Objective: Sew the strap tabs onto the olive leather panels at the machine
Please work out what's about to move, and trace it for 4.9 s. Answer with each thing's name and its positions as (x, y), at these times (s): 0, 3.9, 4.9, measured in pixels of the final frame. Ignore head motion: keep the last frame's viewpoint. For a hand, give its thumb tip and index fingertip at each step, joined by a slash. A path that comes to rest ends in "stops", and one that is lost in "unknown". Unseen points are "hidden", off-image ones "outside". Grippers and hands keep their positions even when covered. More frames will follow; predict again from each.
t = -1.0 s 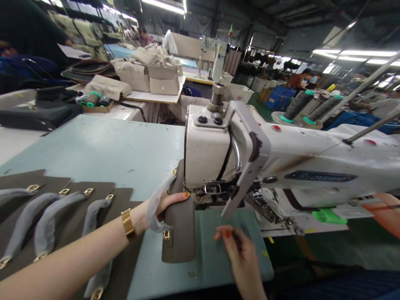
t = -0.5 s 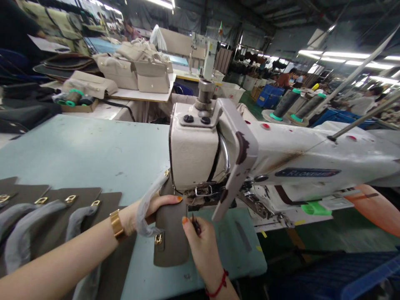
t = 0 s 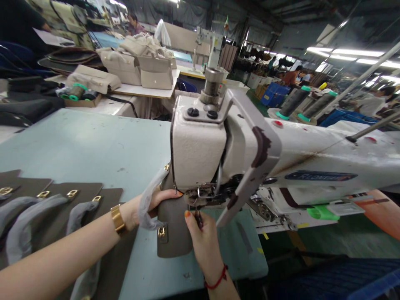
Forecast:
olive leather panel with wrapped handle: (173, 213) (172, 206) (163, 196)
small dark thread snips: (199, 219) (201, 231) (196, 244)
right hand: (188, 212)/(193, 230) (190, 222)/(188, 249) (187, 243)/(182, 255)

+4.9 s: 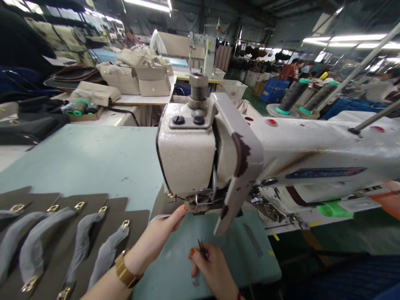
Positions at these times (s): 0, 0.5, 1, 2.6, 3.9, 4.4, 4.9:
olive leather panel with wrapped handle: (166, 203) (165, 195) (156, 213) (142, 229) (150, 209) (136, 207) (134, 209)
small dark thread snips: (203, 250) (203, 251) (210, 243) (208, 248) (206, 218) stops
left hand: (187, 208)/(172, 229) (185, 205)/(179, 221) (193, 217)/(195, 217) (179, 228)/(187, 211) unknown
right hand: (194, 249)/(189, 262) (194, 250)/(190, 261) (200, 239)/(196, 256) (196, 236)/(188, 253) (193, 208)/(186, 224) (195, 206)/(187, 229) (195, 209)/(188, 227)

